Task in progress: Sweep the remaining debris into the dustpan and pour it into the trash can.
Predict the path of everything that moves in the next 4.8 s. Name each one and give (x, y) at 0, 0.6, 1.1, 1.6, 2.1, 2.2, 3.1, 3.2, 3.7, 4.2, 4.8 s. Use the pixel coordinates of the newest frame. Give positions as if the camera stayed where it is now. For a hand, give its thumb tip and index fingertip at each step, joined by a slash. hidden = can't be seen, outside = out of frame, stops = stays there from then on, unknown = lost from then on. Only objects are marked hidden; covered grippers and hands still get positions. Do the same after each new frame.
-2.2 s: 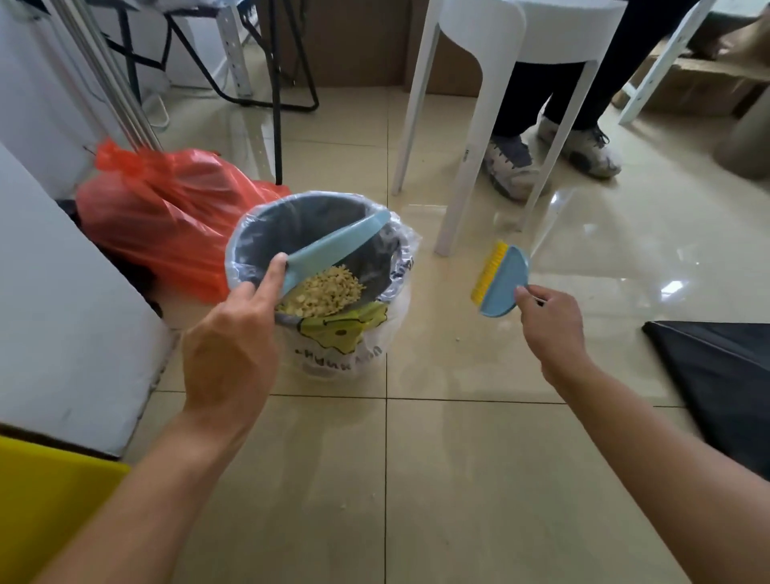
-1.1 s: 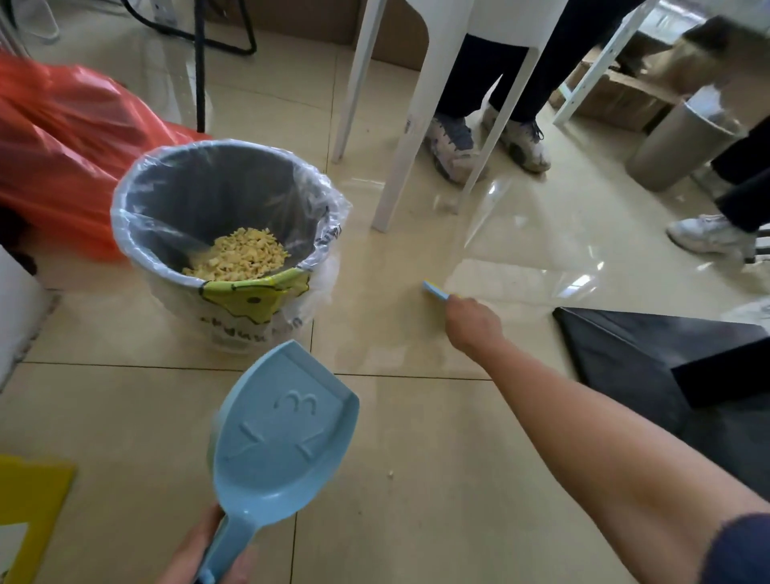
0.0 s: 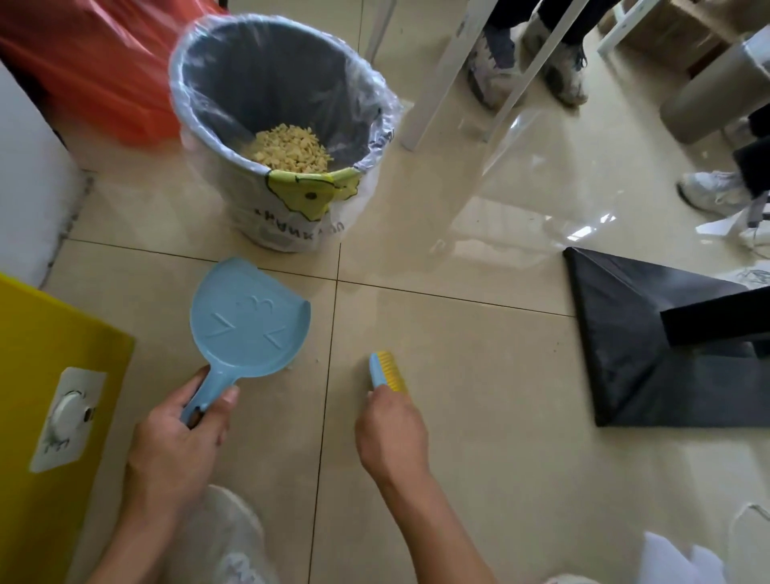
light blue dustpan: (248, 321) (226, 291) (282, 332) (364, 448) (359, 453) (349, 452) (336, 471) (329, 471) (321, 469) (321, 473) (316, 474)
small blue hand brush with yellow bristles: (385, 371) (278, 378) (439, 425) (457, 407) (421, 433) (463, 418) (359, 462) (353, 468) (349, 442) (368, 451) (397, 431)
left hand: (238, 379)/(245, 389) (214, 360)/(224, 359) (259, 388)/(270, 381) (332, 456)/(329, 459) (326, 468)/(319, 480) (315, 467)/(311, 475) (310, 480)/(277, 504) (305, 481)/(268, 505) (290, 481)/(266, 510) (285, 485)/(267, 517) (280, 486)/(253, 516)
right hand: (380, 407)/(379, 405) (309, 394)/(314, 416) (468, 443)/(460, 453) (466, 431)/(472, 441) (438, 446)/(444, 458) (476, 432)/(481, 443) (375, 482)/(387, 501) (378, 484)/(386, 503) (367, 468)/(378, 483) (393, 465)/(386, 474) (413, 443)/(417, 453)

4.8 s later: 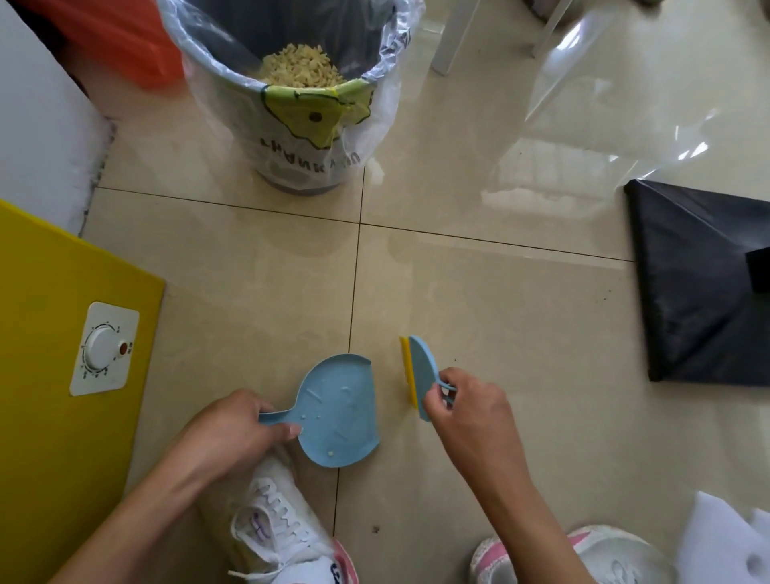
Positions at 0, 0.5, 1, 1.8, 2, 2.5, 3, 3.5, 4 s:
light blue dustpan: (337, 412) (342, 417) (342, 418) (303, 394) (311, 398) (332, 328) outside outside outside
small blue hand brush with yellow bristles: (419, 374) (377, 367) (405, 362) (413, 378) (343, 367) (416, 281) outside outside outside
left hand: (302, 420)/(277, 446) (311, 428)/(281, 458) (309, 428)/(280, 458) (264, 403)/(244, 421) (282, 404)/(267, 414) (287, 343)/(281, 355) outside outside (199, 21)/(196, 37)
right hand: (435, 387)/(439, 397) (396, 386)/(393, 387) (425, 384)/(414, 380) (426, 387)/(429, 399) (350, 388)/(356, 403) (467, 299)/(451, 305) outside (419, 4)/(422, 16) outside

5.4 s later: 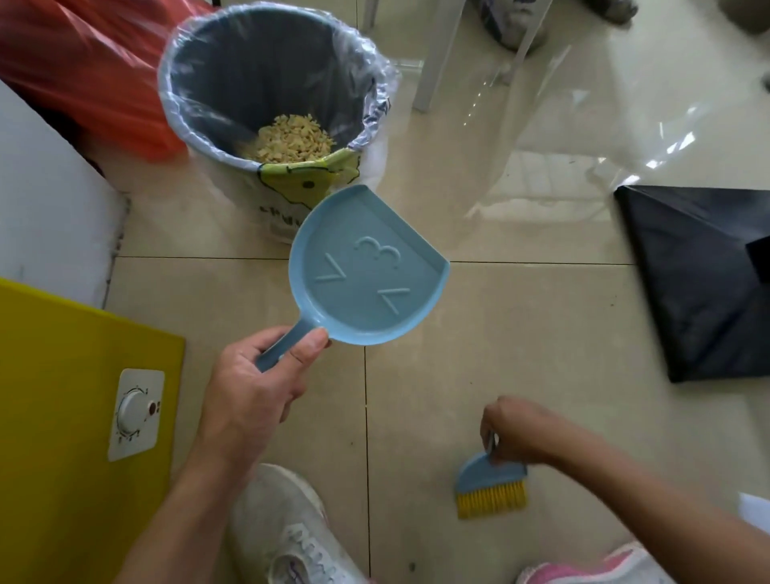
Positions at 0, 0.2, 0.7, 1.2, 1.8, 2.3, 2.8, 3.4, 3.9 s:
light blue dustpan: (365, 269) (363, 288) (335, 280) (333, 310) (361, 359) (392, 369) (376, 326) outside outside
small blue hand brush with yellow bristles: (490, 485) (479, 394) (339, 457) (462, 298) (460, 329) (385, 374) (452, 266) (331, 61) outside
left hand: (312, 333)/(322, 338) (316, 349)/(321, 355) (287, 337)/(294, 342) (298, 352)/(292, 372) (326, 385)/(324, 396) (367, 387)/(359, 410) (333, 363)/(329, 385) (205, 35)/outside (72, 76)/(146, 133)
right hand: (493, 455)/(483, 440) (491, 370)/(482, 362) (358, 438)/(364, 445) (482, 286)/(487, 293) (489, 353)/(489, 344) (410, 385)/(421, 399) (500, 282)/(483, 292) (368, 59)/(353, 67) (386, 37)/(371, 50)

